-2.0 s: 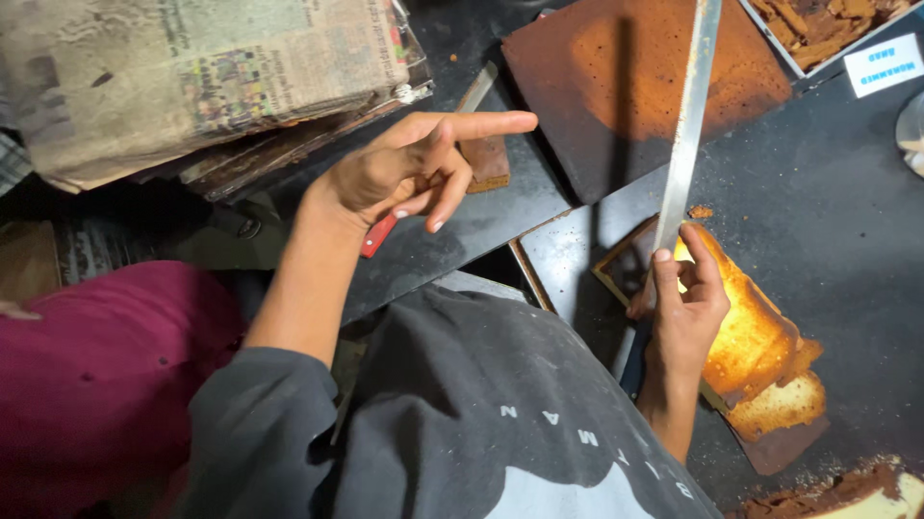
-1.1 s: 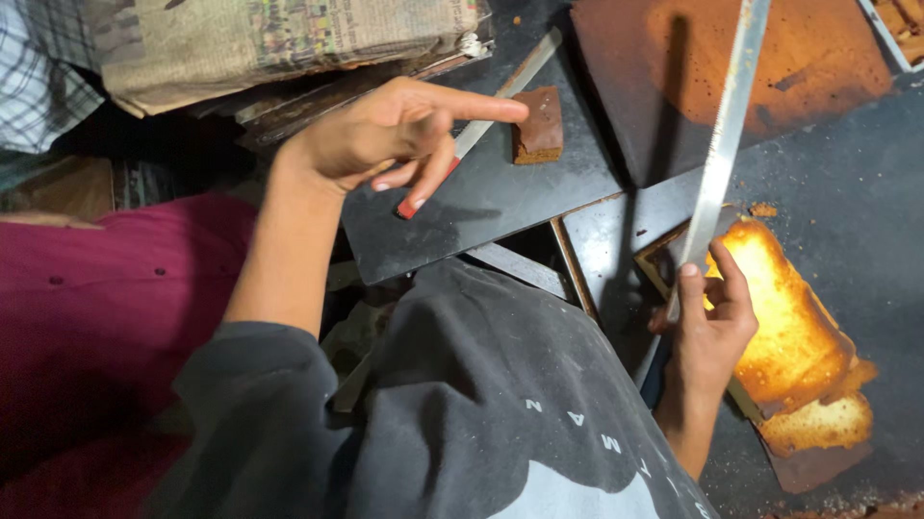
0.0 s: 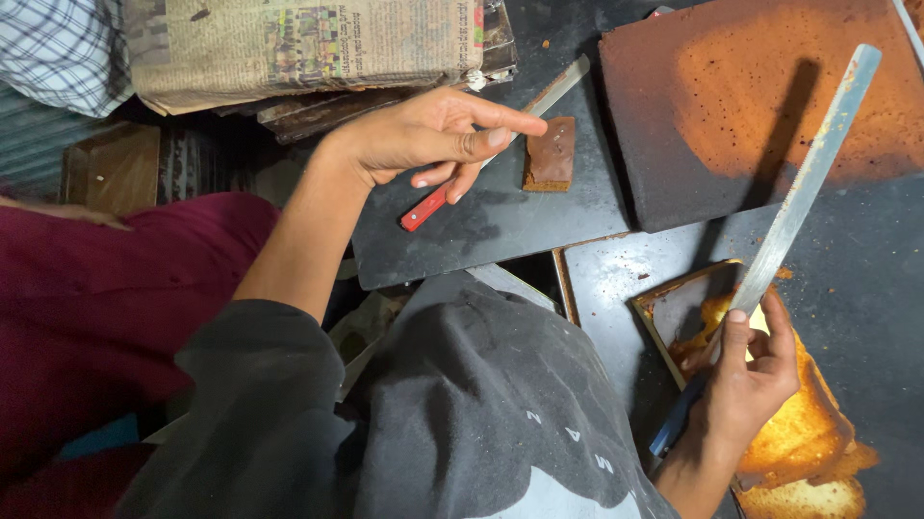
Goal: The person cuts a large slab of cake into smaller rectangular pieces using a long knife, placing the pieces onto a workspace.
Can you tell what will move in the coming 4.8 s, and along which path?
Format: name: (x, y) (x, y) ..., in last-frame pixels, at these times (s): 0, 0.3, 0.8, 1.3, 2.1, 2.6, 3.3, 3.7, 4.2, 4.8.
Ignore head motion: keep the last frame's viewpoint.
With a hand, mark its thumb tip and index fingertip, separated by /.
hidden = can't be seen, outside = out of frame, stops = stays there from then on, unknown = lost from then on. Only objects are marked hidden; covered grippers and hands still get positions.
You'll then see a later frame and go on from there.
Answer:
long blue-handled knife: (774, 251) (767, 250) (780, 250) (768, 257) (802, 256) (744, 246) (801, 345) (768, 343) (736, 358) (733, 348)
left hand: (506, 141)/(538, 130) (505, 143)/(537, 131) (500, 151)/(538, 136) (509, 146)/(538, 135) (563, 198)/(567, 100) (567, 184)/(571, 98) (568, 172)/(576, 86) (567, 161)/(578, 75) (660, 275)/(698, 210) (680, 296)/(721, 231)
right hand: (733, 310)/(762, 293) (731, 310)/(757, 292) (742, 320)/(770, 300) (731, 319)/(759, 298) (745, 318)/(779, 299) (684, 315)/(721, 304) (748, 384)/(788, 383) (714, 385)/(751, 384) (693, 390)/(730, 387) (684, 387)/(726, 386)

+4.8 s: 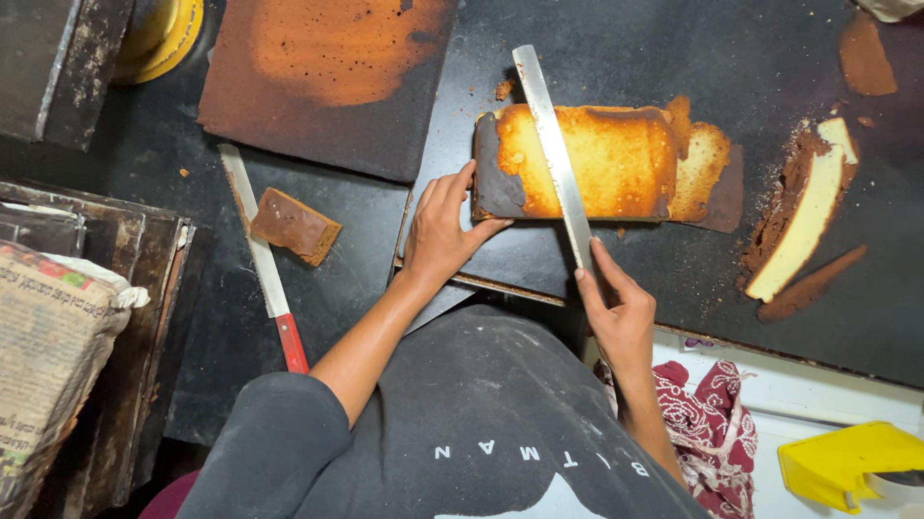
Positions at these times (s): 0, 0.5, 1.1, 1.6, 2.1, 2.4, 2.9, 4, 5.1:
long blue-handled knife: (573, 213) (568, 207) (565, 211) (576, 224) (570, 218) (564, 210) (564, 218) (539, 236) (580, 232)
left hand: (508, 225)/(471, 161) (501, 202)/(472, 148) (501, 204)/(478, 150) (498, 198)/(470, 147) stops
right hand: (581, 273)/(600, 239) (576, 268)/(592, 235) (573, 269)/(588, 235) (583, 278)/(599, 243) (578, 279)/(593, 242) (575, 272)/(591, 238) (573, 273)/(588, 240) (549, 293)/(564, 260) (577, 291)/(597, 260)

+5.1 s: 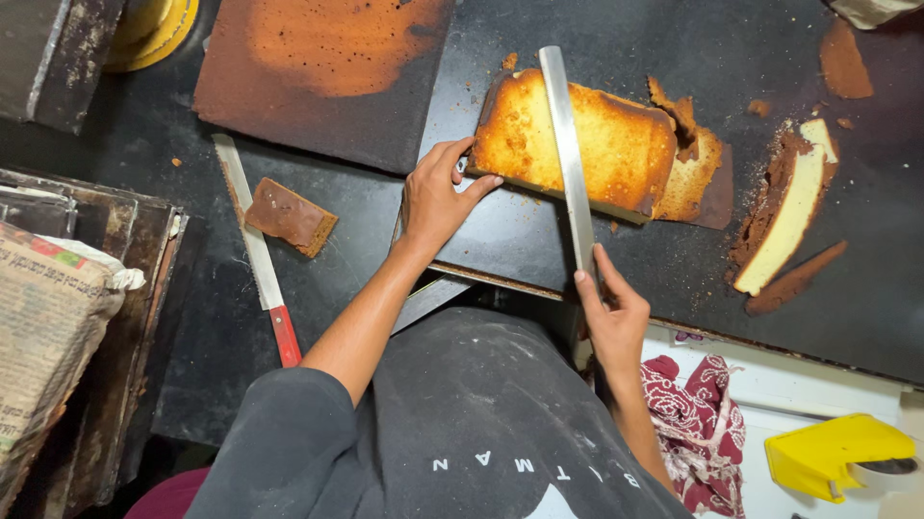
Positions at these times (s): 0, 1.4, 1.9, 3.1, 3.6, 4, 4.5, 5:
long blue-handled knife: (579, 219) (530, 224) (538, 254) (700, 280) (646, 244) (457, 220) (649, 224) (670, 286)
golden sponge cake slab: (573, 141) (573, 141) (573, 141) (576, 150) (572, 141) (568, 130) (558, 107) (547, 171)
flat brown and golden crust slice: (694, 180) (694, 180) (694, 180) (694, 180) (694, 180) (694, 180) (694, 180) (719, 230)
left hand: (498, 183)/(470, 140) (498, 184)/(470, 142) (485, 197)/(456, 146) (536, 120)/(499, 100) unknown
right hand: (578, 278)/(596, 247) (541, 283)/(557, 251) (547, 312)/(563, 279) (667, 324)/(687, 316) (631, 274)/(622, 273) (440, 254)/(457, 237) (638, 257)/(643, 248) (672, 293)/(685, 273)

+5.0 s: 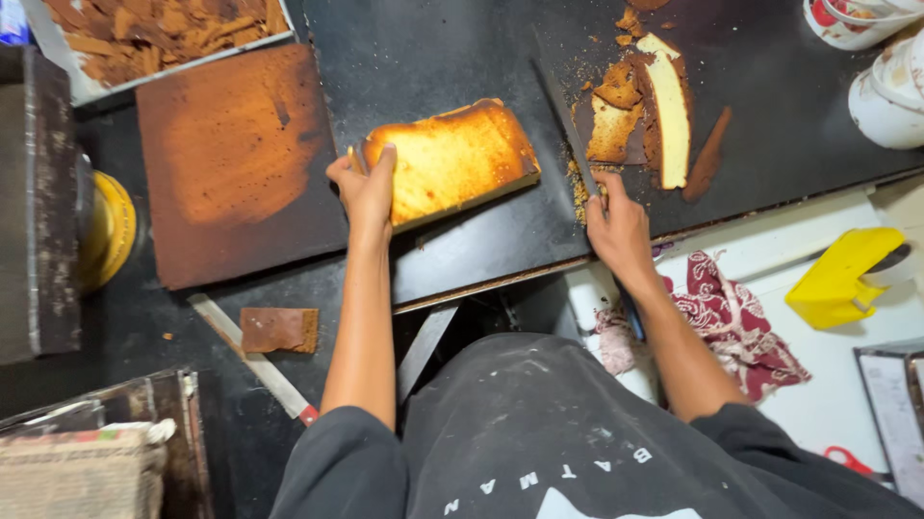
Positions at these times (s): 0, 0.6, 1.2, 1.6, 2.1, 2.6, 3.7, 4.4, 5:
long blue-handled knife: (589, 195) (526, 165) (511, 194) (521, 185) (530, 168) (539, 149) (540, 192) (548, 216) (522, 204)
left hand: (389, 148)/(352, 157) (481, 191)/(444, 144) (482, 185)/(448, 141) (483, 183)/(450, 140) (482, 181)/(450, 137) (481, 179)/(446, 137) (464, 190)/(431, 149) (446, 218)/(384, 173) (430, 226)/(357, 189)
right hand: (593, 199)/(595, 178) (538, 202)/(540, 171) (524, 233)/(521, 202) (534, 224)/(529, 197) (543, 198)/(536, 170) (552, 172)/(548, 144) (542, 212)/(552, 189) (551, 234)/(558, 207) (523, 222)/(528, 192)

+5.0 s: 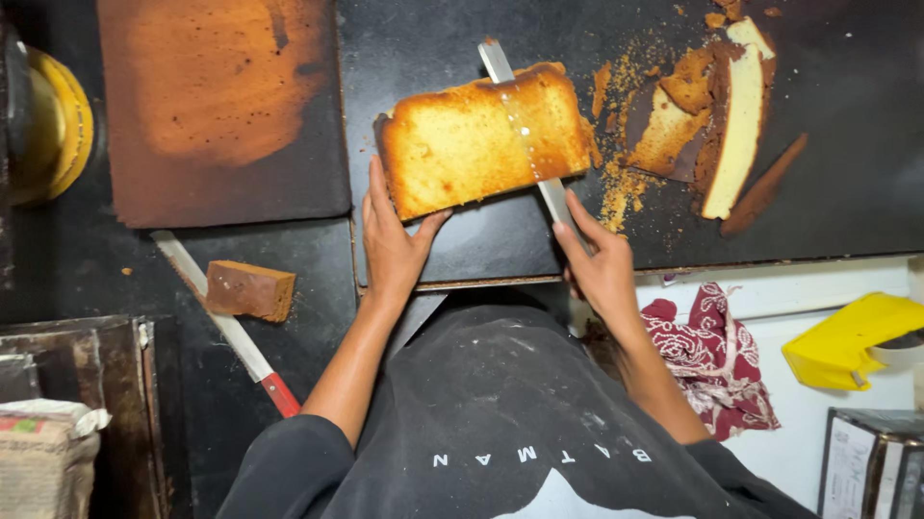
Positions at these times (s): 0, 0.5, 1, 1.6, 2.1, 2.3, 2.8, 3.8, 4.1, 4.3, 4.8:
long blue-handled knife: (557, 206) (577, 203) (548, 201) (529, 213) (547, 196) (636, 170) (614, 178) (585, 205) (605, 189) (625, 215) (595, 191)
golden sponge cake slab: (484, 138) (484, 138) (484, 138) (484, 138) (484, 138) (496, 129) (473, 153) (512, 157) (505, 154) (491, 158) (483, 133)
left hand: (447, 211)/(370, 158) (448, 214)/(370, 158) (451, 212)/(371, 159) (450, 215)/(371, 162) (457, 198)/(364, 139) (466, 97)/(411, 41) (452, 218)/(416, 195) (556, 191)/(538, 105) (511, 172)/(462, 96) (484, 173)/(414, 155) (471, 138)/(440, 122)
right hand: (555, 229)/(567, 191) (577, 228)/(592, 197) (548, 227)/(560, 194) (537, 242)/(548, 207) (558, 238)/(563, 205) (606, 215)/(624, 203) (593, 200)/(619, 177) (586, 222)/(589, 192) (598, 215)/(602, 187) (612, 229)/(614, 202) (585, 235)/(600, 186)

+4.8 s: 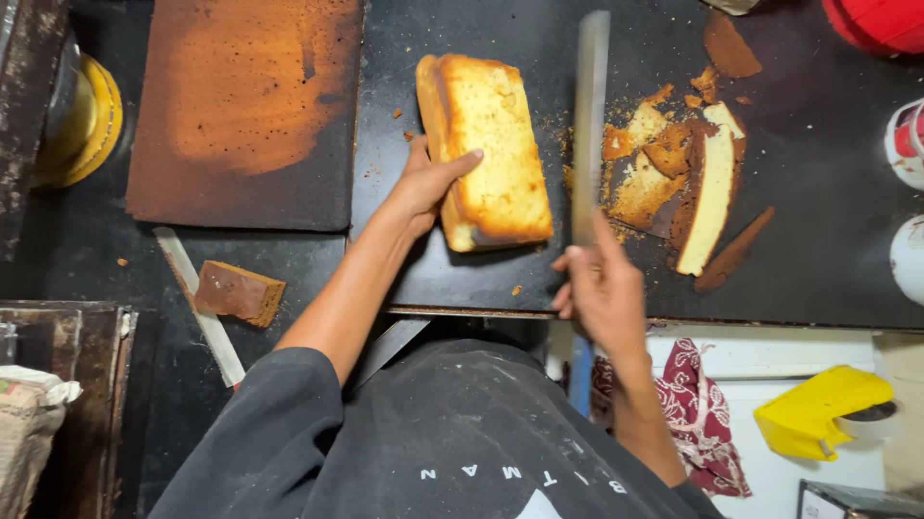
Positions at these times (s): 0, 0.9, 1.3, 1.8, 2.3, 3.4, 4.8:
long blue-handled knife: (585, 216) (506, 216) (505, 218) (515, 220) (520, 230) (521, 263) (589, 237)
left hand: (473, 157)/(444, 140) (495, 238)/(483, 146) (488, 254)/(483, 152) (489, 248)/(486, 149) (494, 245)/(488, 146) (474, 241)/(452, 143) (438, 214)/(406, 145)
right hand: (573, 256)/(590, 212) (507, 242)/(514, 214) (506, 237)/(511, 209) (517, 236)/(519, 212) (524, 265)/(528, 234) (532, 306)/(533, 275) (602, 262)/(600, 233)

